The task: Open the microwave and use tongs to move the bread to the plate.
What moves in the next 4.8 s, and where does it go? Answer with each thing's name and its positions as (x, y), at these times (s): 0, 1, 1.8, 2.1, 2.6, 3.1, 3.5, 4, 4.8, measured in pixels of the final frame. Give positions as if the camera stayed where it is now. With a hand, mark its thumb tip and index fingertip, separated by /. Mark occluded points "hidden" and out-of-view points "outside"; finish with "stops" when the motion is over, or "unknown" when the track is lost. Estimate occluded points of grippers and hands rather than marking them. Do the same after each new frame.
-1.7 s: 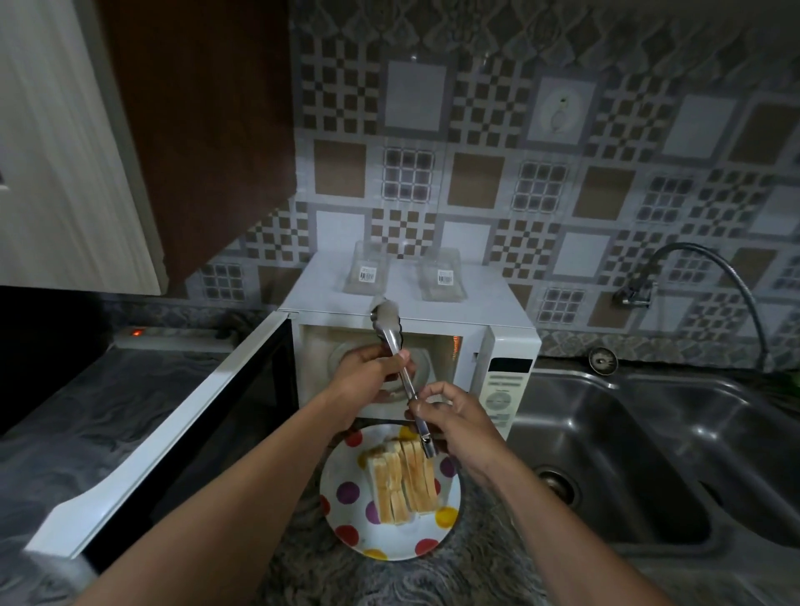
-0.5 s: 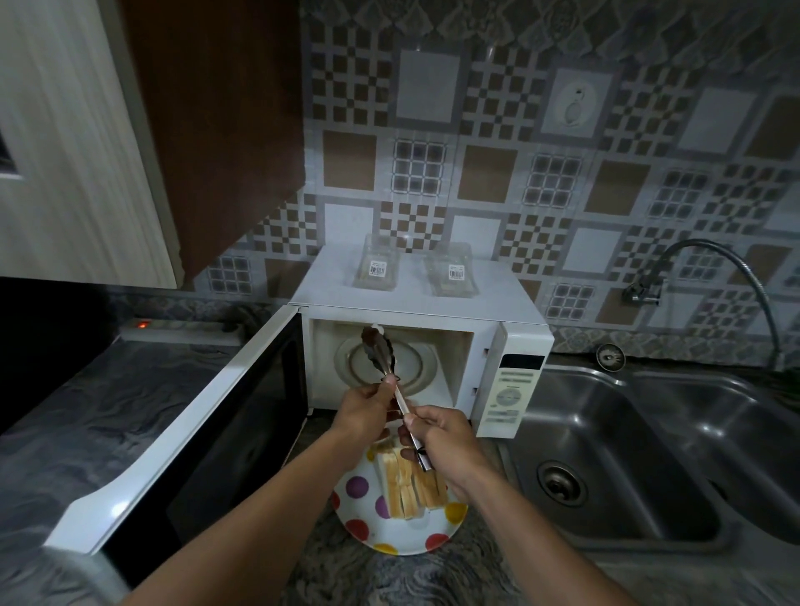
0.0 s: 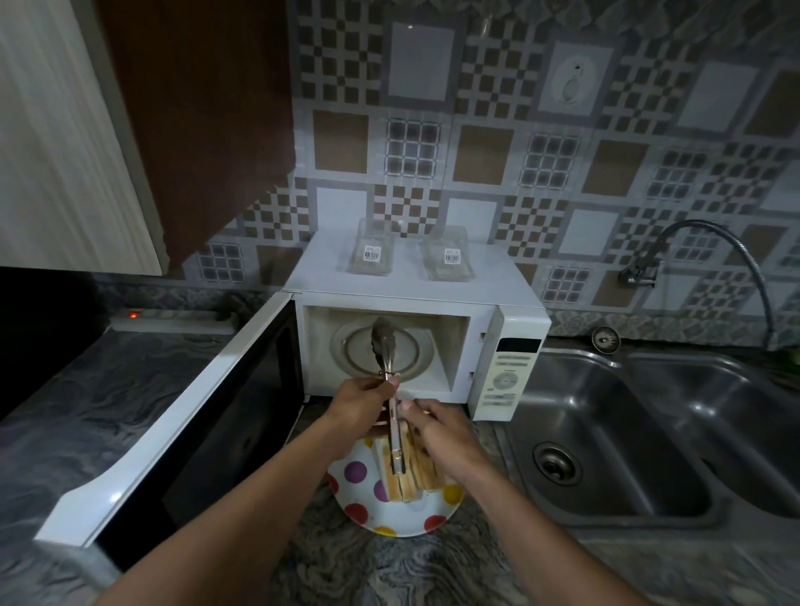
metal tongs: (391, 395) (349, 466) (363, 467) (361, 471) (359, 468) (373, 476) (375, 475) (371, 477) outside
polka-dot plate with bread slices: (395, 476) (395, 476) (395, 476) (399, 474) (400, 477) (409, 483) (413, 483) (417, 486) outside
left hand: (398, 376)/(401, 390) (363, 450)/(349, 465) (366, 437)/(355, 472) (344, 459)/(337, 464) (340, 467)/(339, 454) (349, 468)/(360, 450) (348, 476)/(355, 447) (339, 488)/(350, 448) outside
right hand: (401, 397)/(400, 403) (448, 468)/(449, 433) (459, 481)/(458, 449) (457, 468)/(458, 450) (444, 489)/(452, 463) (455, 498)/(462, 468) (465, 495)/(472, 463) (480, 504)/(481, 457) outside

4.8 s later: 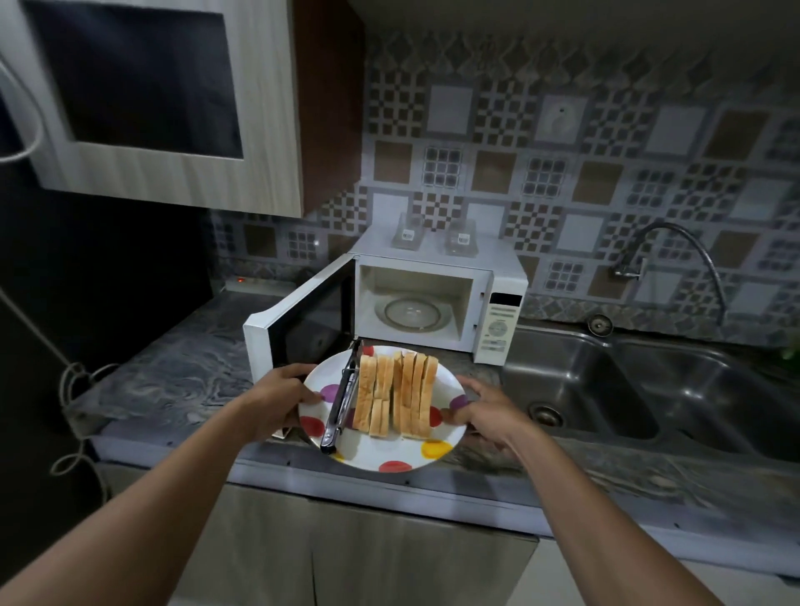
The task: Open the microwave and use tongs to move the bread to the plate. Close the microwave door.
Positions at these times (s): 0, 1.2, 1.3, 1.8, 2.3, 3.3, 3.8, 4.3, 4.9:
metal tongs: (342, 396) (61, 408) (56, 400) (87, 371) (145, 354) (208, 351) (211, 356) (212, 335) (212, 335)
polka-dot plate with bread slices: (382, 407) (112, 416) (105, 409) (125, 377) (175, 363) (231, 360) (235, 364) (233, 357) (233, 357)
left hand: (316, 405)/(326, 379) (8, 415)/(44, 381) (8, 404)/(40, 373) (49, 370)/(74, 347) (120, 356)/(139, 339) (194, 350)/(201, 340) (198, 354)/(199, 347) (184, 337)/(184, 335) (233, 282)/(247, 274)
right hand: (444, 425)/(444, 380) (176, 434)/(192, 389) (167, 419)/(180, 377) (160, 381)/(192, 357) (198, 366)/(222, 355) (247, 359)/(261, 356) (250, 362)/(268, 364) (251, 349)/(263, 354) (223, 288)/(241, 277)

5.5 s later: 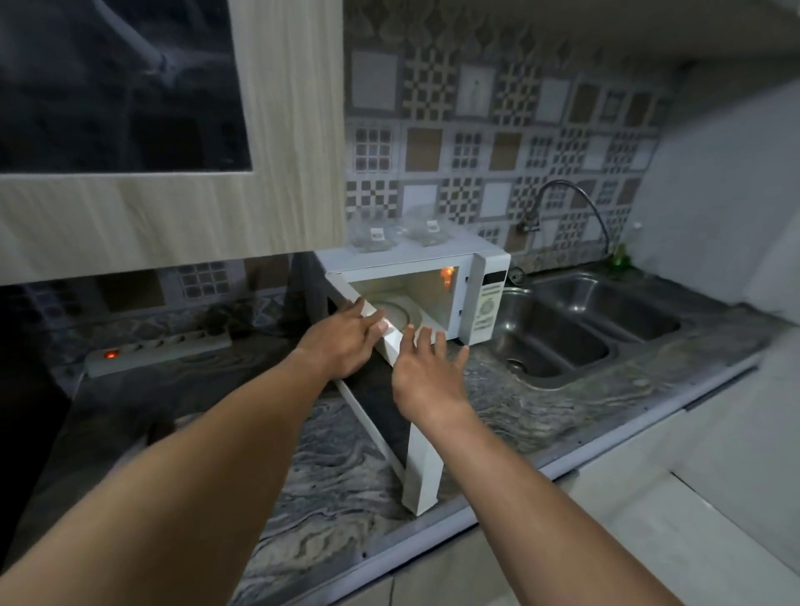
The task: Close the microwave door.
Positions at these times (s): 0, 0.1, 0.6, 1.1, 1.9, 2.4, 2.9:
white microwave door with dark window: (379, 387) (393, 378) (416, 341) (412, 323) (405, 312) stops
left hand: (384, 322)/(383, 308) (397, 323)/(394, 305) (442, 299)/(421, 277) (455, 283)/(436, 257) (440, 267)/(426, 246) (429, 270)/(423, 245) (429, 268)/(422, 247)
right hand: (416, 372)/(416, 320) (440, 365)/(434, 313) (490, 312)/(480, 273) (476, 279)/(480, 256) (463, 262)/(461, 244) (461, 262)/(454, 250) (464, 258)/(458, 255)

